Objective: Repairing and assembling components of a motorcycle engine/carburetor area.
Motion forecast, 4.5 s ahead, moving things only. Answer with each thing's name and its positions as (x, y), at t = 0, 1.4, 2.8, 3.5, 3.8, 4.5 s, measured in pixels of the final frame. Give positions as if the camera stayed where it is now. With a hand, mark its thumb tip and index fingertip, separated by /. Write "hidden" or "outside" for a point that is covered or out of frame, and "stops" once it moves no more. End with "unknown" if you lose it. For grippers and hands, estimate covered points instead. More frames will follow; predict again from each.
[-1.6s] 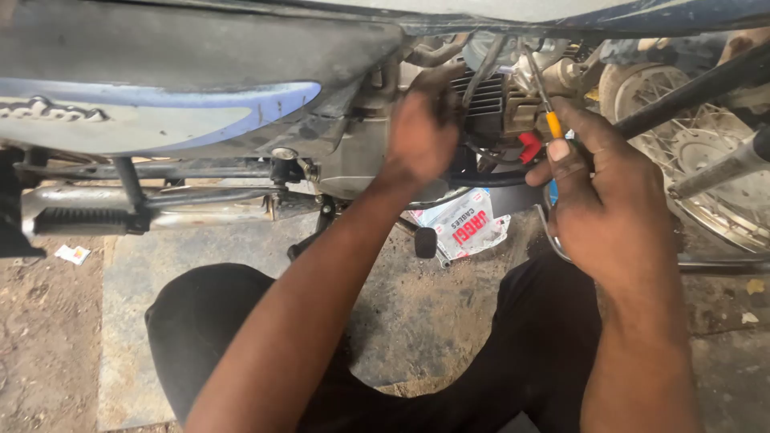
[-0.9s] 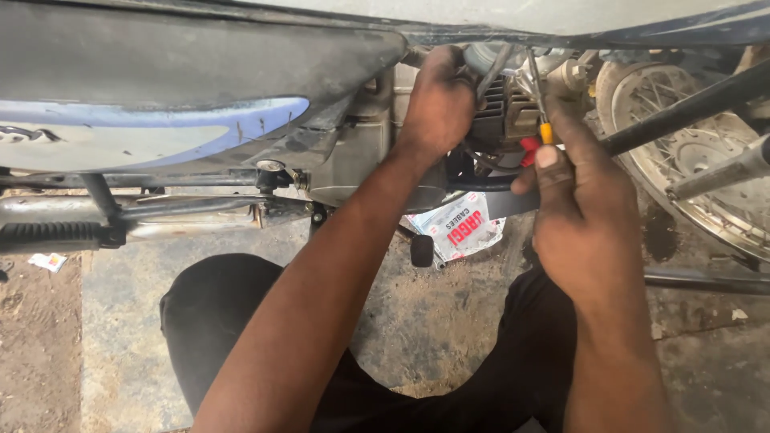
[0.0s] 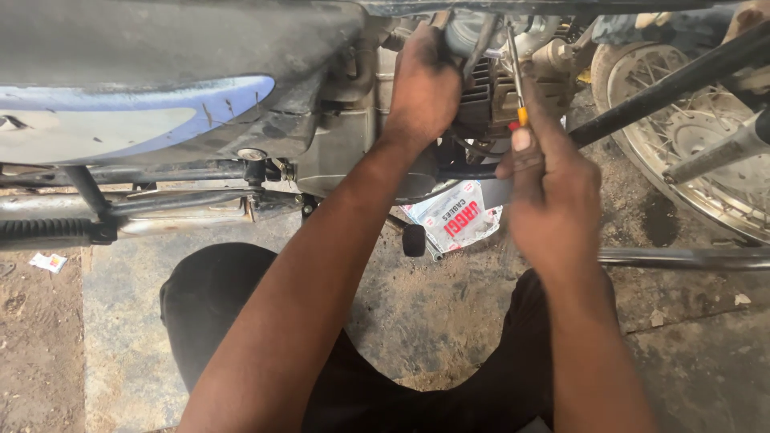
screwdriver with green handle and yellow collar: (523, 117) (556, 147) (530, 114) (524, 110) (520, 113) (525, 102)
left hand: (447, 56)/(452, 43) (447, 52)/(455, 39) (450, 49)/(453, 36) (446, 55)/(459, 21) stops
right hand: (521, 130)/(531, 78) (552, 162)/(558, 126) (517, 132)/(532, 92) (514, 127)/(528, 90) (509, 129)/(531, 88) (517, 116)/(538, 74)

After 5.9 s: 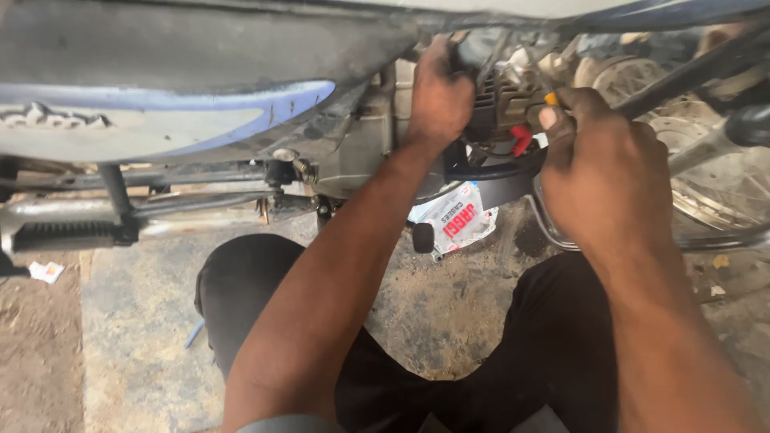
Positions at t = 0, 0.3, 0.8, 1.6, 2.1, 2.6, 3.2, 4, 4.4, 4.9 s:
screwdriver with green handle and yellow collar: (551, 100) (558, 90) (561, 84) (562, 86) (530, 103) (536, 121) (469, 263) (389, 330) stops
left hand: (458, 73)/(458, 49) (458, 75)/(459, 51) (455, 71)/(459, 39) (461, 69)/(457, 42) (460, 69)/(461, 46) (463, 71)/(462, 43) (457, 93)/(459, 94) (503, 71)/(530, 26) (509, 61)/(537, 17) (532, 34)/(537, 29)
right hand: (567, 128)/(567, 86) (579, 120)/(583, 88) (577, 100)/(597, 102) (573, 107)/(593, 88) (529, 125)/(534, 110) (527, 131)/(528, 124) (462, 268)/(467, 265) (568, 36)/(562, 42) (555, 46)/(567, 31) (558, 37)/(569, 30)

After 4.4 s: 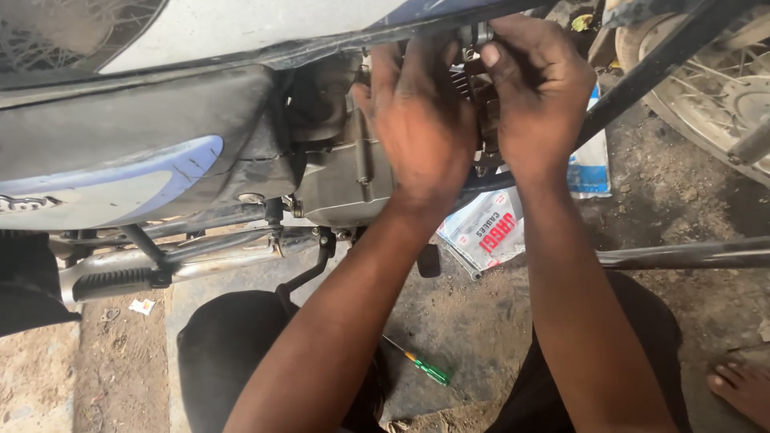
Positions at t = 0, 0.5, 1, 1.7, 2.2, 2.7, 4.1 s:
left hand: (441, 77)/(451, 27) (451, 45)/(455, 39) (459, 54)/(458, 55) (475, 74)/(473, 76) (402, 90)/(414, 97) (411, 53)/(416, 61) (411, 82)/(406, 98)
right hand: (488, 50)/(501, 29) (487, 39)/(499, 28) (499, 37)/(505, 38) (522, 40)/(516, 20) (523, 43)/(522, 18) unknown

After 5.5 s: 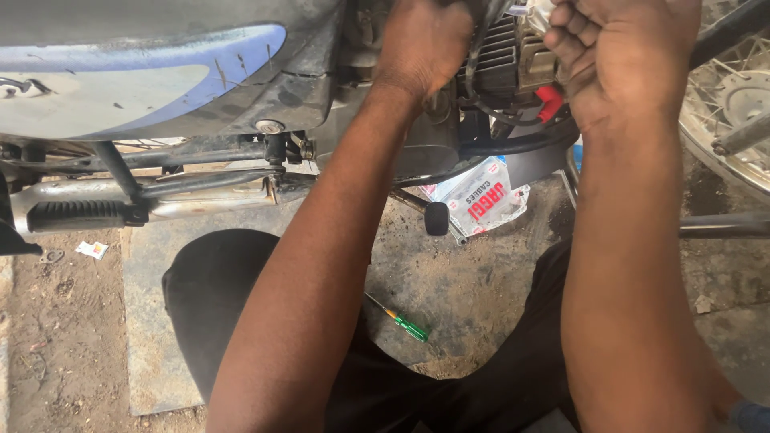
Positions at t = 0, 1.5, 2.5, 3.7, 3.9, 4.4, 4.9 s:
left hand: (458, 13)/(454, 15) (495, 45)/(448, 68) outside/(469, 2) outside/(464, 10) outside/(460, 11) outside/(469, 14) (480, 22)/(473, 24)
right hand: outside (496, 56)/(497, 89) outside/(534, 3) outside outside outside (519, 47)/(545, 28)

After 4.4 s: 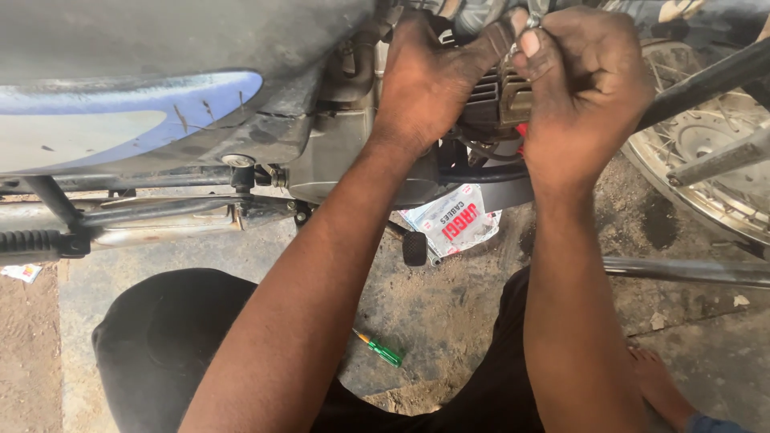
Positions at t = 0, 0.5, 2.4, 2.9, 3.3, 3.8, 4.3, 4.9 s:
red-handled pliers: hidden hidden hidden (529, 92) (528, 67) (508, 37) (544, 80) (538, 69)
left hand: (511, 27)/(467, 39) (476, 48)/(466, 47) outside/(456, 10) outside outside outside outside outside
right hand: (529, 30)/(550, 31) (523, 79)/(550, 63) (598, 360)/(593, 340) (504, 99)/(514, 81) (484, 84)/(489, 60) (488, 76)/(484, 65) (508, 93)/(509, 80) (494, 88)/(501, 68)

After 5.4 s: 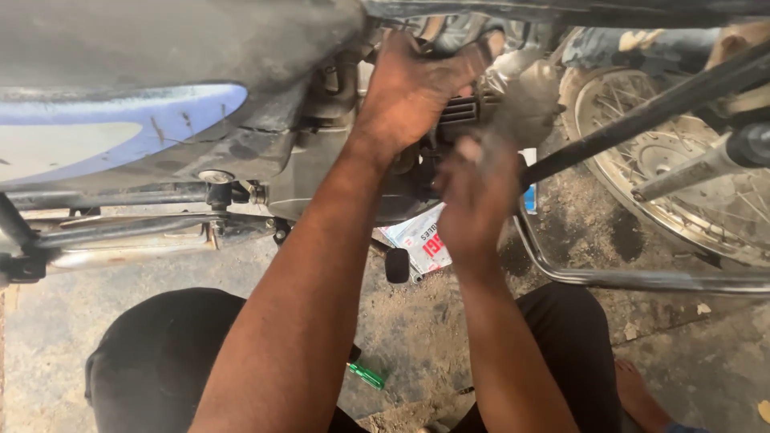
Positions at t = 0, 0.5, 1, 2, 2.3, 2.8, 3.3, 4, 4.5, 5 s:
red-handled pliers: (505, 130) (567, 146) (547, 197) (575, 58) (577, 74) (534, 147) (513, 132) (536, 196) (505, 134) (488, 140)
left hand: (496, 54)/(467, 43) (487, 48)/(480, 52) (475, 44)/(459, 36) (477, 36)/(489, 29) (485, 58)/(513, 48) (489, 41)/(493, 50) (484, 52)/(497, 46) (480, 59)/(488, 55) (479, 62)/(482, 62) (487, 58)/(487, 45)
right hand: (474, 147)/(482, 127) (508, 167)/(523, 133) (502, 229)/(519, 167) (499, 26)/(513, 33) (507, 44)/(519, 55) (499, 161)/(523, 144) (455, 195)/(490, 194) (464, 195)/(487, 206) (453, 182)/(470, 186) (445, 191)/(464, 199)

